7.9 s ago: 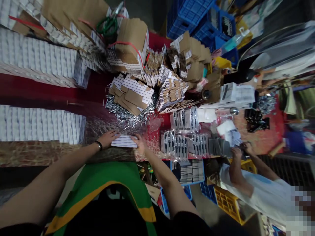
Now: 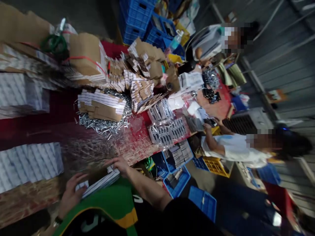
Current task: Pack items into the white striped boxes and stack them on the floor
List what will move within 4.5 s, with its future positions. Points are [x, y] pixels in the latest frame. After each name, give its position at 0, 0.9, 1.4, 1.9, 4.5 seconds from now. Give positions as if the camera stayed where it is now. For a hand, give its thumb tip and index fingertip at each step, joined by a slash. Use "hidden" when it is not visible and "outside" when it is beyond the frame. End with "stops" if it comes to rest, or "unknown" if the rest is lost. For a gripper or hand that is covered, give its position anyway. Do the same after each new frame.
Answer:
white striped box: [98, 181] [128, 143] [130, 143] [118, 147] hidden
bagged metal hardware: hidden hidden [147, 135] [120, 147] hidden
left hand: [87, 182]/[88, 177] [114, 136]/[113, 138] [123, 149]/[122, 143] unknown
right hand: [107, 166]/[105, 164] [122, 151]/[122, 149] [144, 143]/[148, 139] [129, 143]/[129, 142] [126, 159]/[123, 158]

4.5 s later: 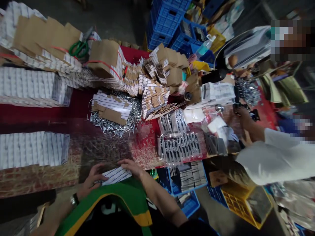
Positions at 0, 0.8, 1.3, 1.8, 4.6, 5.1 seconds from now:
white striped box: [116, 175] [130, 137] [132, 141] [123, 149] hidden hidden
white striped box: hidden hidden hidden hidden [108, 173] [104, 178]
bagged metal hardware: hidden hidden [158, 143] [126, 155] hidden hidden
left hand: [103, 181]/[106, 180] [116, 139]/[116, 137] [123, 143]/[121, 143] [117, 156]/[117, 149] [96, 175]/[100, 160] [96, 184]/[99, 176]
right hand: [119, 169]/[118, 166] [120, 146]/[120, 144] [155, 152]/[158, 145] [128, 158]/[130, 151] [115, 166]/[113, 159] [105, 180]/[107, 171]

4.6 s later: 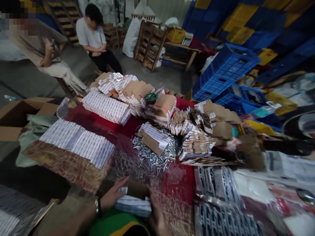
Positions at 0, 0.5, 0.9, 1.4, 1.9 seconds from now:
white striped box: [134, 199] [129, 203] [147, 185] [157, 182] [149, 181]
left hand: [123, 193]/[130, 179] [122, 204]/[124, 197] unknown
right hand: [146, 195]/[143, 186] [131, 206]/[133, 196] [148, 178]/[148, 176] [195, 217]/[198, 212] unknown

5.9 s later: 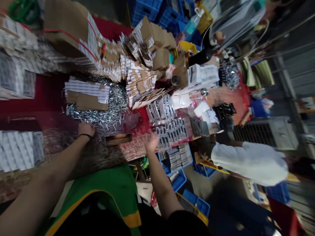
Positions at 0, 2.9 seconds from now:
right hand: [142, 138]/[143, 137] [136, 133]/[143, 127]

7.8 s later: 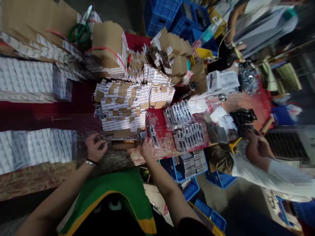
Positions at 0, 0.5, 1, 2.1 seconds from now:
white striped box: [123, 144] [118, 147] [120, 151] [68, 147]
bagged metal hardware: [143, 137] [117, 149] hidden hidden
left hand: [105, 139]/[103, 139] [111, 154]/[112, 147] [113, 157]/[117, 146] [70, 157]/[66, 154]
right hand: [141, 145]/[144, 140] [125, 154]/[126, 148] unknown

